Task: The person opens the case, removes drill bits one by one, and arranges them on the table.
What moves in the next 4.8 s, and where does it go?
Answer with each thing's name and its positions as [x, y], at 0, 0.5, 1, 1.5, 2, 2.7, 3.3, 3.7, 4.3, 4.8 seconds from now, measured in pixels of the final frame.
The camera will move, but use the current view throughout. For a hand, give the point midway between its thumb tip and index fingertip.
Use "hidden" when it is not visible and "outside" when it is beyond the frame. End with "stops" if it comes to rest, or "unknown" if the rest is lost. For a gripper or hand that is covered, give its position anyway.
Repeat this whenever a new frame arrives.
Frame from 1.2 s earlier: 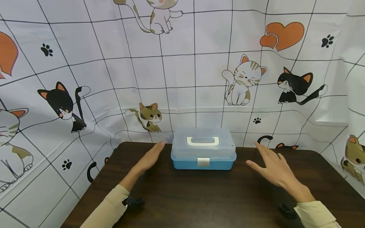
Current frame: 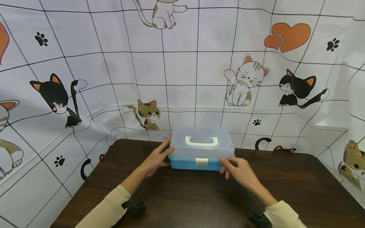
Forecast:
right hand: [218, 161] [211, 163] [210, 161] [204, 162] [202, 161] [202, 161] [203, 161] [203, 160] [204, 163] [206, 165]

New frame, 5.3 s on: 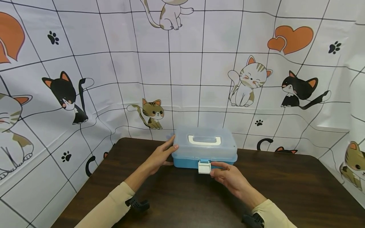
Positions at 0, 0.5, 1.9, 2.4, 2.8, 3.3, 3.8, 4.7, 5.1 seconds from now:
right hand: [209, 166] [208, 169] [209, 169] [209, 169] [210, 167] [233, 145] [227, 151] [226, 153] [229, 149]

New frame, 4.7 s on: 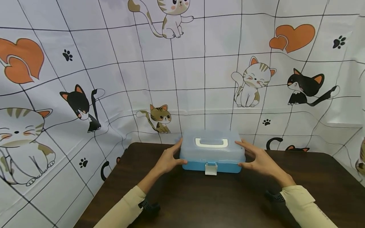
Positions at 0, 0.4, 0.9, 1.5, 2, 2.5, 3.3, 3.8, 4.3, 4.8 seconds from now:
blue plastic toolbox with clear lid: [212, 153] [212, 154] [212, 157] [211, 165] [213, 172] [215, 173] [214, 188] stops
left hand: [182, 149] [182, 145] [181, 140] [179, 135] [178, 134] [177, 133] [178, 138] [177, 147] [178, 153] [178, 157]
right hand: [234, 154] [236, 150] [241, 148] [246, 145] [252, 144] [252, 145] [247, 150] [239, 159] [239, 163] [239, 164]

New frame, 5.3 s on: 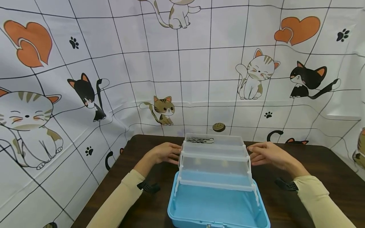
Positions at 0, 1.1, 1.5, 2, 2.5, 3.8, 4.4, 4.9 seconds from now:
dark twist drill bit: hidden hidden hidden hidden [201, 141] [207, 134] [228, 130] [250, 127]
left hand: [181, 149] [182, 136] [183, 139] stops
right hand: [245, 148] [216, 139] [209, 141] [204, 139] [207, 143] [214, 135] [234, 131] [256, 131]

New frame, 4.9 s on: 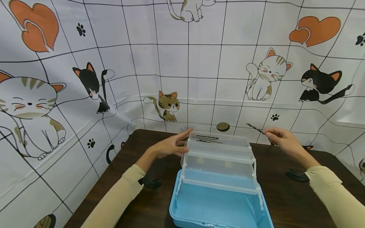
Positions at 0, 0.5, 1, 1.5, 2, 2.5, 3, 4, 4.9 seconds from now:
dark twist drill bit: [256, 129] [269, 143] [271, 152] [271, 156] stops
right hand: [262, 132] [274, 145] [277, 154] [277, 156] [277, 156] [278, 154] [270, 144] [219, 138] [215, 142]

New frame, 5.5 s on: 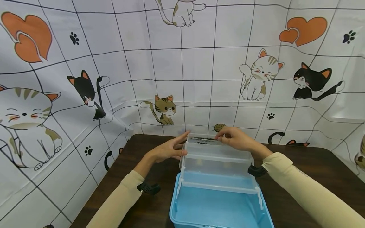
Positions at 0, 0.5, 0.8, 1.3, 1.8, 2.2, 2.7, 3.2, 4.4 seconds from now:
thin metal drill bit: [208, 139] [221, 135] [236, 132] [263, 140] [270, 152] [270, 156] stops
right hand: [214, 139] [227, 133] [242, 131] [269, 139] [275, 151] [275, 154] [274, 157] [275, 157] [257, 143]

